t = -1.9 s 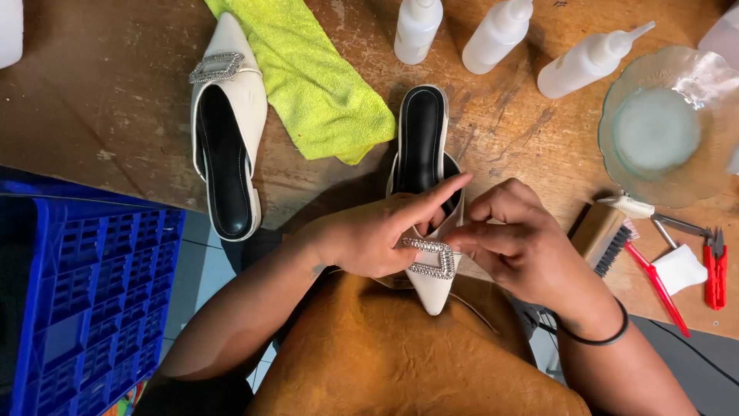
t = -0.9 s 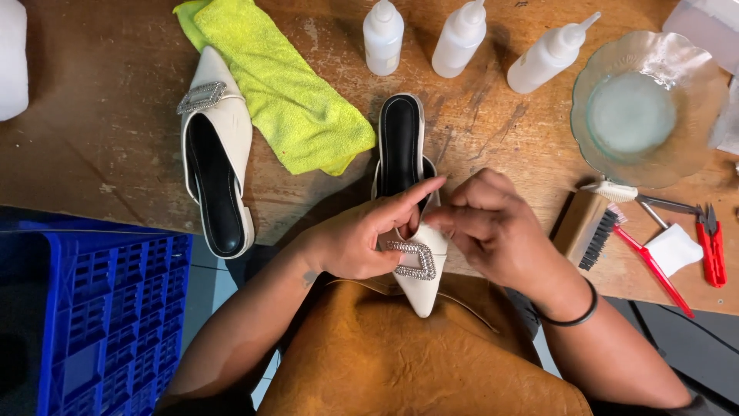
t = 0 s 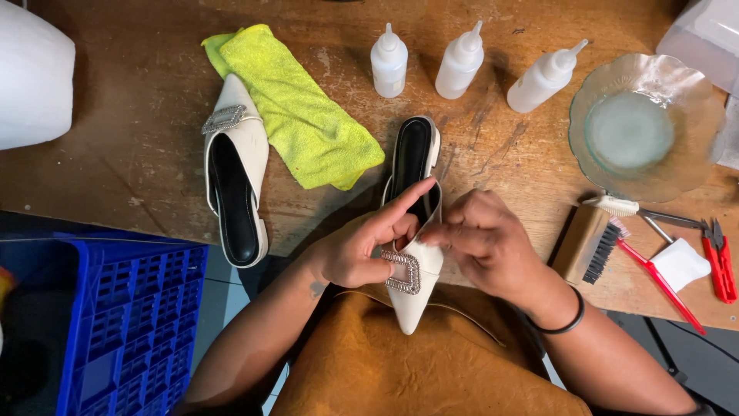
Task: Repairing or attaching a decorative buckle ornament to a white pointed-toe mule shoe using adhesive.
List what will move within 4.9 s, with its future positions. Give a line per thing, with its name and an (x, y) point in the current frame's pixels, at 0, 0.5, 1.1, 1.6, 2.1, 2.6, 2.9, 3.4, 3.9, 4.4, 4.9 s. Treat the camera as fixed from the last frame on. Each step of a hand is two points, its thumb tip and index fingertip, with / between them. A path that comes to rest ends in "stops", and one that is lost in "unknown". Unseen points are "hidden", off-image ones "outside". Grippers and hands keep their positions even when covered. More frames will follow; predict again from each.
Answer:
small crumpled white wipe: hidden (404, 241) (414, 230) hidden hidden hidden hidden hidden hidden (434, 228) hidden
left hand: (394, 274)/(429, 181) (396, 223)/(410, 163) (401, 225)/(416, 165) (405, 225)/(420, 165) (408, 224)/(420, 159) (411, 217)/(425, 150) (413, 221)/(423, 151) (412, 218)/(423, 150) (413, 222)/(424, 148) (411, 226)/(428, 155) (414, 225)/(433, 161)
right hand: (433, 233)/(424, 237) (414, 241)/(404, 242) (426, 226)/(412, 228) (428, 228)/(407, 228) (433, 228)/(416, 234) (434, 222)/(425, 225) (432, 225)/(419, 227) (438, 220)/(419, 227) (433, 227)/(413, 233) (439, 225)/(437, 227) (430, 248)/(431, 249)

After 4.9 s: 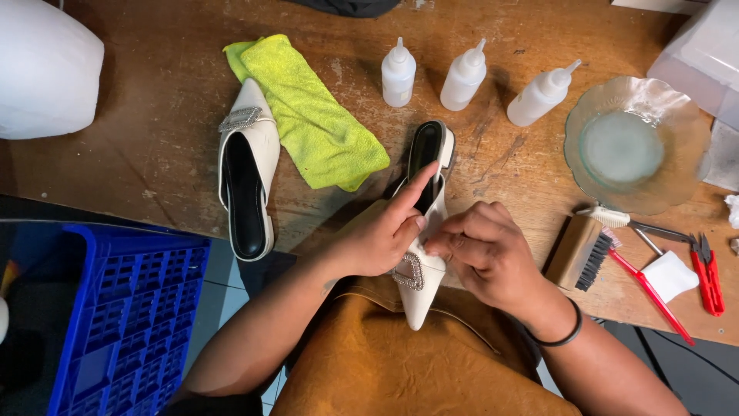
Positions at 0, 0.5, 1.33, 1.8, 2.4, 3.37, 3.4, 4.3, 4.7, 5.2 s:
white mule shoe with rhinestone buckle: (426, 226) (426, 226) (417, 224) (420, 224) (421, 223) (408, 220) (408, 221) (400, 233) (407, 239) (419, 235)
left hand: (415, 224)/(435, 165) (416, 219)/(434, 163) (406, 213)/(421, 164) (412, 235)/(425, 165) (417, 235)/(427, 173) (399, 221)/(417, 173) (398, 221)/(416, 174) (388, 206)/(403, 146) (401, 211)/(412, 151) (419, 198)/(423, 142)
right hand: (430, 244)/(431, 246) (434, 253)/(435, 252) (436, 240)/(429, 247) (438, 239)/(434, 239) (422, 260)/(419, 260) (422, 252)/(415, 254) (420, 253)/(413, 255) (405, 232)/(399, 235) (417, 218)/(415, 221) (418, 250)/(421, 251)

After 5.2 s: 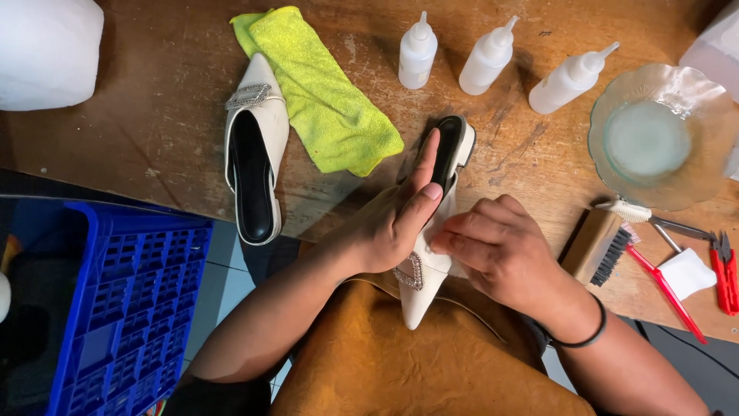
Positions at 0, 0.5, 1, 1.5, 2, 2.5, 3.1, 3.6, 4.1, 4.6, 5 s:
white mule shoe with rhinestone buckle: (435, 224) (441, 224) (439, 224) (438, 223) (437, 222) (436, 221) (408, 227) (395, 226) stops
left hand: (439, 185)/(443, 127) (416, 228)/(431, 140) (423, 229)/(428, 142) (424, 226)/(432, 149) (429, 226)/(443, 149) (426, 223)/(445, 149) (396, 186)/(409, 160) (392, 175)/(410, 168) (388, 181)/(392, 137) (389, 169)/(394, 136) (393, 172)/(397, 138)
right hand: (436, 240)/(438, 242) (438, 252)/(428, 255) (437, 257)/(427, 259) (438, 253)/(423, 257) (453, 250)/(446, 249) (432, 250)/(426, 254) (426, 196)/(424, 197) (417, 180)/(417, 180) (391, 218)/(384, 217) (397, 204)/(388, 200) (395, 220)/(387, 218)

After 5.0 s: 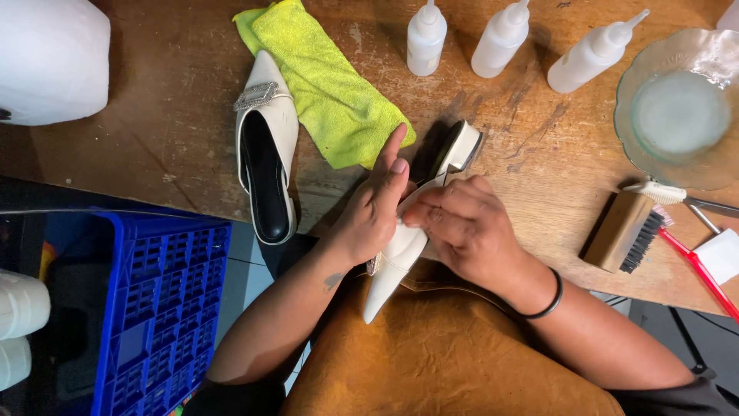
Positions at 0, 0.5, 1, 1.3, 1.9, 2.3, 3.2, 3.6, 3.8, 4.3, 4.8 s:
white mule shoe with rhinestone buckle: (413, 223) (417, 223) (427, 225) (430, 226) (433, 221) (432, 218) (415, 218) (424, 239) (419, 242) (415, 240) (437, 254)
small crumpled white wipe: hidden hidden hidden hidden hidden hidden (463, 184) (447, 198) (460, 194) (499, 184) (568, 155)
left hand: (407, 164)/(409, 128) (416, 197)/(414, 138) (424, 201)/(431, 147) (429, 202)/(438, 160) (435, 196)/(444, 163) (434, 196)/(441, 165) (413, 193)/(428, 190) (423, 207)/(445, 193) (418, 211)/(437, 182) (420, 222)/(428, 159) (418, 244)/(461, 154)
right hand: (412, 213)/(403, 211) (441, 204)/(438, 208) (435, 221)/(430, 221) (439, 224)/(433, 224) (427, 253)/(422, 249) (464, 215)/(462, 222) (471, 182)/(470, 180) (453, 203)/(445, 205) (446, 224)/(437, 232) (513, 180)/(509, 187) (591, 151)/(590, 148)

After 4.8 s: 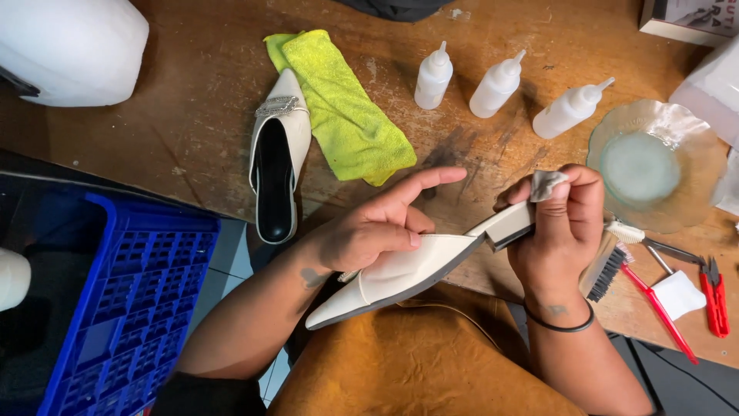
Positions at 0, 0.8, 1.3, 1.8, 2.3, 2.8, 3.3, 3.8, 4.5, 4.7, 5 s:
white mule shoe with rhinestone buckle: (430, 259) (471, 213) (411, 202) (413, 199) (400, 188) (418, 197) (390, 196) (392, 221) (359, 187) (348, 183) (337, 173)
small crumpled white wipe: (546, 185) (714, 230) (593, 222) (482, 223) (487, 212) (440, 236) (483, 222) hidden hidden hidden hidden
left hand: (416, 244)/(459, 171) (404, 282)/(435, 183) (416, 254)/(371, 151) (434, 243)/(389, 147) (415, 240)/(385, 140) (441, 253)/(402, 150) (401, 250)/(369, 175) (412, 255)/(400, 197) (371, 227)/(342, 155) (363, 222)/(329, 146) (347, 216)/(323, 135)
right hand: (565, 182)/(564, 180) (708, 226)/(728, 229) (605, 234)/(612, 231) (485, 229)/(488, 224) (490, 218)/(494, 217) (460, 248)/(449, 231) (497, 220)/(489, 226) (404, 274)/(390, 252) (494, 76)/(484, 71) (465, 36)/(448, 24) (471, 39)/(453, 31)

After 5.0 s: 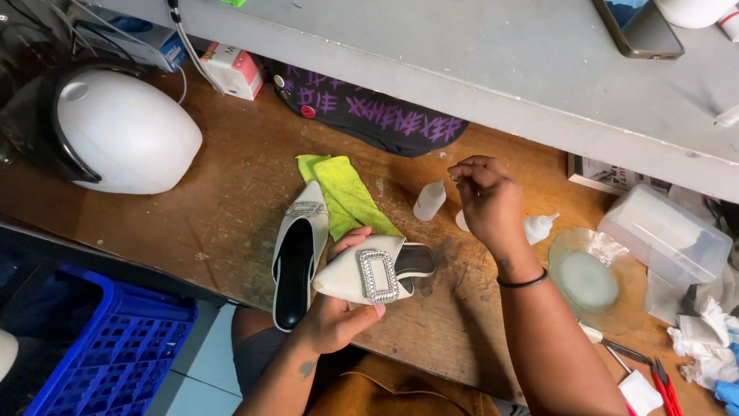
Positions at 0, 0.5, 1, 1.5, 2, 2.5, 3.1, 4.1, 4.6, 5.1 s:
white mule shoe with rhinestone buckle: (373, 269) (373, 269) (374, 267) (354, 276) (331, 291) (331, 300) (343, 291) (446, 308) (454, 312) (449, 314)
small translucent squeeze bottle: (430, 200) (430, 200) (428, 201) (414, 205) (387, 203) (395, 216) (407, 208) (433, 210) stops
left hand: (378, 305)/(365, 239) (375, 302)/(368, 237) (373, 297)/(365, 230) (322, 276)/(333, 245) (287, 280)/(314, 244) (291, 269)/(310, 250) (312, 253)/(331, 237) (441, 276)/(459, 269) (446, 284)/(468, 270) (441, 287)/(458, 269)
right hand: (464, 180)/(452, 174) (451, 178)/(444, 174) (442, 185)/(441, 172) (428, 186)/(432, 192) (418, 187)/(414, 185) (425, 192)/(424, 187) (414, 191)/(412, 184) (479, 306)/(472, 302) (480, 316)/(470, 302) (485, 307)/(475, 297)

